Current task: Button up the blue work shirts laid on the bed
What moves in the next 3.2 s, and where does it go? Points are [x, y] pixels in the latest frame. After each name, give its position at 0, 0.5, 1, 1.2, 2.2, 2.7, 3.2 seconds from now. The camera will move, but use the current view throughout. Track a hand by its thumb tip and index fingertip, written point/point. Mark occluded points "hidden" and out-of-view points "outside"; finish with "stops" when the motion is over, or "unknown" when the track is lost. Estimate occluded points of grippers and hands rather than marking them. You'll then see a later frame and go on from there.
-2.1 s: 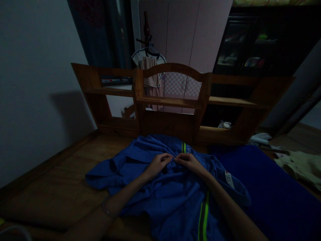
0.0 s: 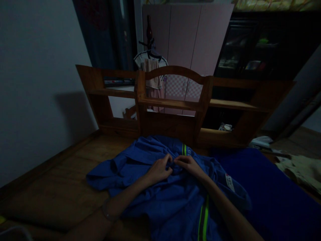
lighter blue work shirt with reflective stripe: [172, 189] [171, 180] [167, 181] [164, 184] hidden hidden [103, 139]
left hand: [170, 169]/[174, 161] [163, 156]/[165, 159] [151, 147]/[152, 149] [147, 149]/[149, 149] unknown
right hand: [176, 161]/[174, 163] [185, 165]/[186, 146] [185, 177]/[180, 156] [186, 173]/[181, 163] [125, 155]/[112, 130] [154, 179]/[150, 184] [210, 170]/[210, 162]

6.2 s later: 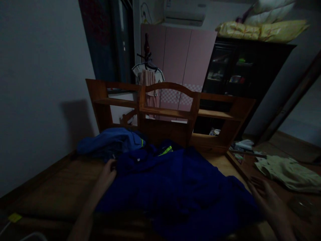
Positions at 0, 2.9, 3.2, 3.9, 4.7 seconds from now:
dark royal blue work shirt: [176, 191] [142, 186] [143, 195] [171, 181] [165, 188]
left hand: [117, 169]/[120, 160] [109, 103]/[117, 106] [138, 144]/[137, 135] [149, 175]/[158, 161] [143, 155]/[141, 156]
right hand: [250, 184]/[250, 179] [191, 174]/[193, 161] [190, 173]/[193, 167] [231, 150]/[232, 145] [185, 201]/[195, 214]

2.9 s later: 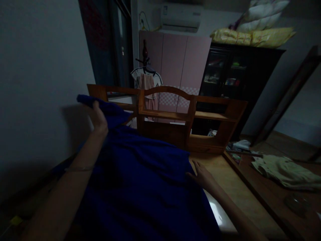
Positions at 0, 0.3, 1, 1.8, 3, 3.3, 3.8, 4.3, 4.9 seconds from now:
dark royal blue work shirt: [143, 184] [143, 194] [170, 180] [164, 185] [156, 180] [161, 183] [165, 180] [164, 171] [161, 176]
left hand: [110, 107]/[118, 109] [138, 145]/[136, 137] [149, 174]/[157, 160] [143, 156]/[141, 157] [127, 162]/[129, 156] [136, 166]/[141, 163] [152, 156]/[158, 153] [151, 161]/[158, 156] [154, 162]/[159, 156]
right hand: [188, 172]/[191, 160] [188, 172]/[191, 166] [226, 149]/[227, 144] [183, 196]/[193, 209] unknown

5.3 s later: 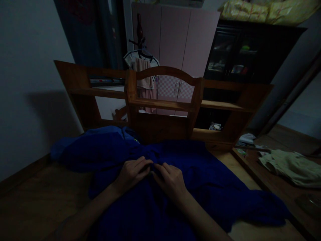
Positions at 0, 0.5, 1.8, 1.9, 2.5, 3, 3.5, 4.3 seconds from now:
dark royal blue work shirt: [156, 191] [158, 191] [158, 192] [158, 192] [158, 192] [157, 192] [158, 196] [164, 194]
left hand: [148, 167]/[153, 163] [149, 167]/[154, 162] [150, 169]/[156, 161] [150, 168]/[156, 162] [150, 168]/[157, 162] [148, 167]/[152, 164] [125, 147]/[127, 147] [165, 184]/[161, 165]
right hand: [156, 173]/[154, 166] [160, 170]/[156, 165] [161, 170]/[157, 164] [160, 169]/[156, 165] [161, 169]/[158, 166] [161, 170]/[158, 164] [178, 158]/[176, 149] [179, 172]/[174, 166]

